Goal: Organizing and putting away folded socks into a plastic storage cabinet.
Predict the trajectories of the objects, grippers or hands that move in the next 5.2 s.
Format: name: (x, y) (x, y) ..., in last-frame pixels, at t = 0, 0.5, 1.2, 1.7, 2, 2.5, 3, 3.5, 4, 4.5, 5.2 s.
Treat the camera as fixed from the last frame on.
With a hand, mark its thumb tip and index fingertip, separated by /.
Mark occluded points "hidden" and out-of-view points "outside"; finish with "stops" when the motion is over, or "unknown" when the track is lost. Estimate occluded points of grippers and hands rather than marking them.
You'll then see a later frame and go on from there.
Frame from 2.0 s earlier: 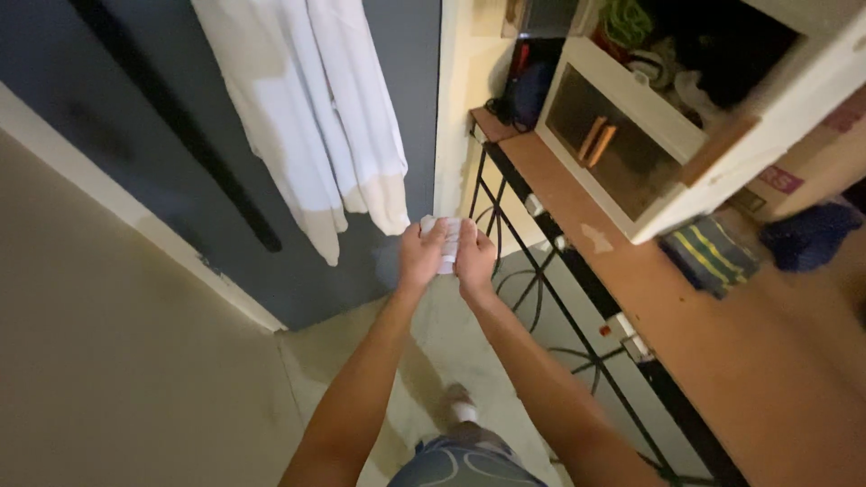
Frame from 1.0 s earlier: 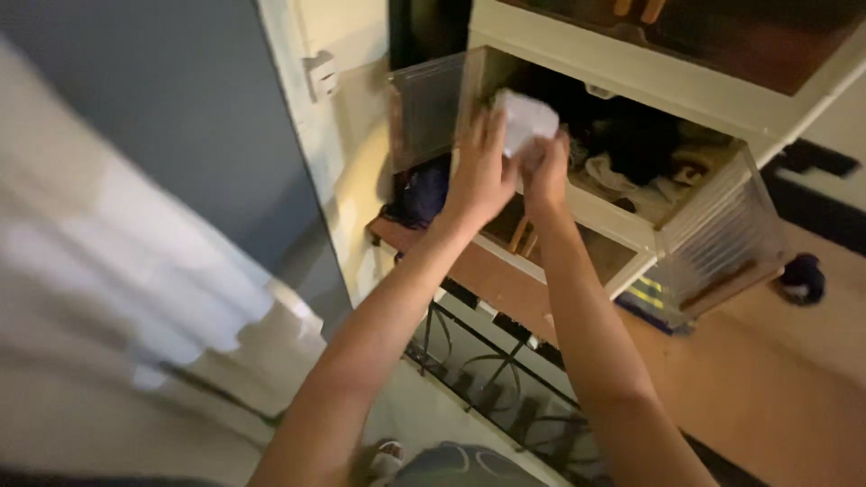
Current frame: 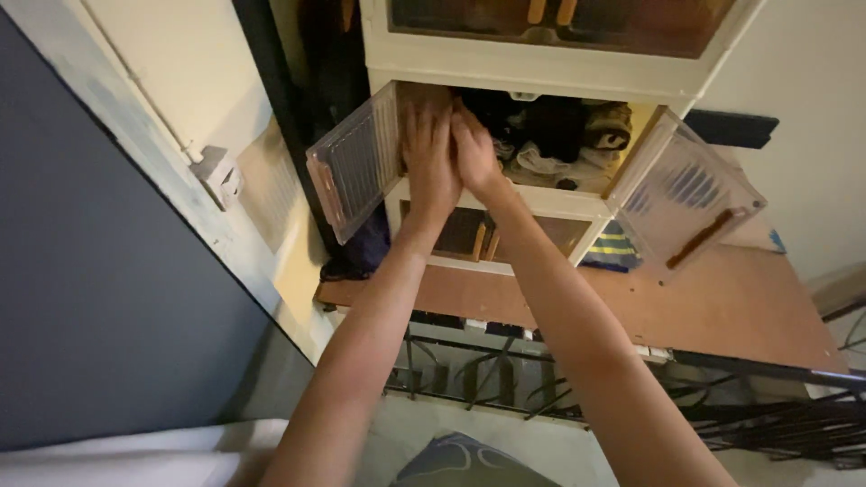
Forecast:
plain navy rolled socks: (684, 165) (684, 165) (684, 165) (684, 165) (684, 165) (684, 165) (684, 165) (678, 160) (677, 191) (616, 328) (502, 461)
left hand: (458, 140)/(446, 105) (518, 236)/(513, 228) (832, 400)/(832, 392) outside outside outside (784, 155)/(751, 142) (740, 150)/(721, 147) (759, 159)/(740, 168) (695, 312)/(671, 323) outside
right hand: (457, 116)/(445, 117) (530, 232)/(518, 225) (818, 397)/(808, 386) outside outside outside (793, 161)/(767, 158) (756, 155)/(733, 154) (748, 159)/(738, 166) (703, 295)/(682, 309) (579, 468)/(580, 473)

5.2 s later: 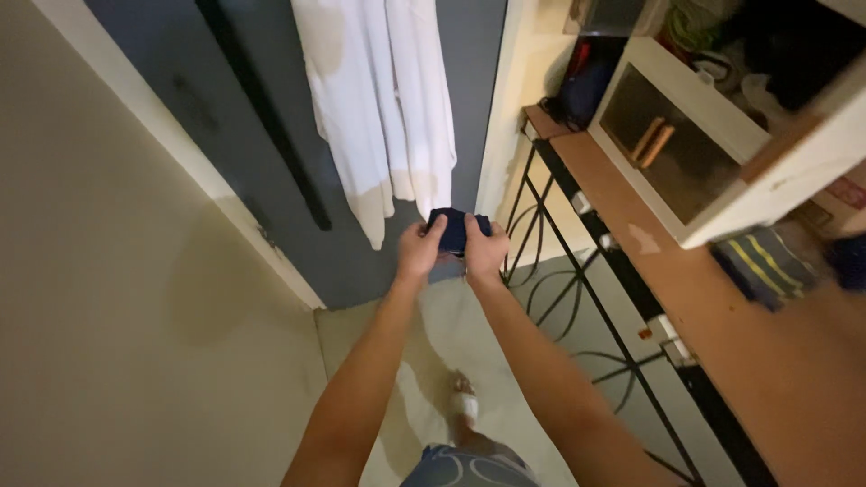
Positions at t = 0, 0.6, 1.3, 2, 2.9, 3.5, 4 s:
plain navy rolled socks: (455, 230) (517, 140) (689, 46) hidden hidden hidden hidden
left hand: (441, 215)/(441, 226) (504, 110)/(503, 125) (660, 20)/outside outside outside (629, 162)/(637, 159) (686, 357)/(704, 358)
right hand: (470, 213)/(469, 227) (537, 119)/(527, 133) (688, 10)/(701, 25) outside outside (620, 178)/(629, 167) (684, 373)/(696, 366)

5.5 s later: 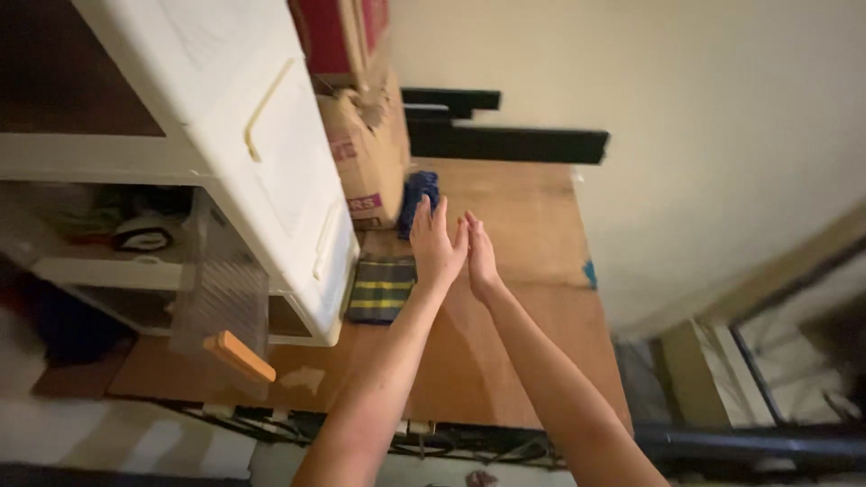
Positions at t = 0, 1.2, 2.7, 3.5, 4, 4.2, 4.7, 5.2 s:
blue striped folded garment: (418, 198) (461, 182) outside outside outside outside (54, 257) (77, 241)
left hand: (461, 220)/(440, 194) (467, 207)/(460, 185) outside outside outside outside (35, 269)/(47, 229) (35, 232)/(50, 216)
right hand: (478, 220)/(466, 208) (478, 167)/(451, 177) outside outside outside (37, 295)/(48, 238) (46, 280)/(48, 219) (89, 266)/(83, 225)

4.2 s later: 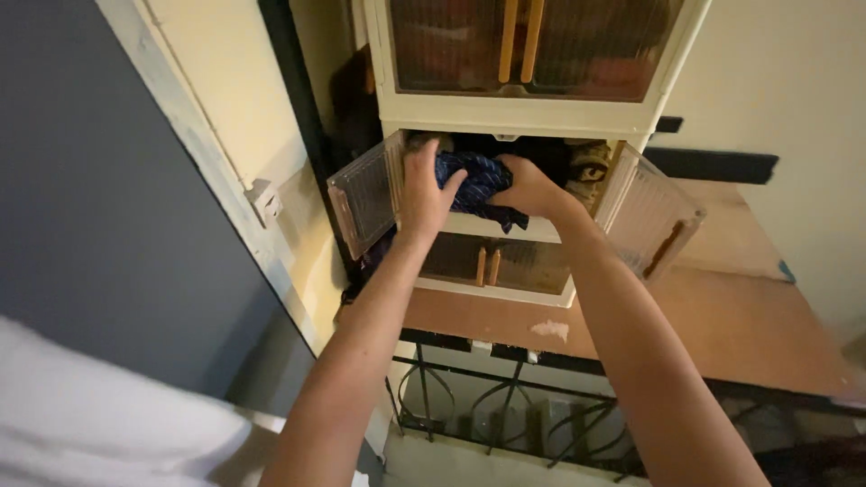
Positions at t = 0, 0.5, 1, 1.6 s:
left hand: (466, 171)/(433, 139) (448, 196)/(452, 170) (436, 173)/(445, 163) (441, 185)/(441, 189)
right hand: (491, 202)/(490, 166) (477, 198)/(477, 157) (474, 199)/(470, 171) (468, 189)/(465, 160)

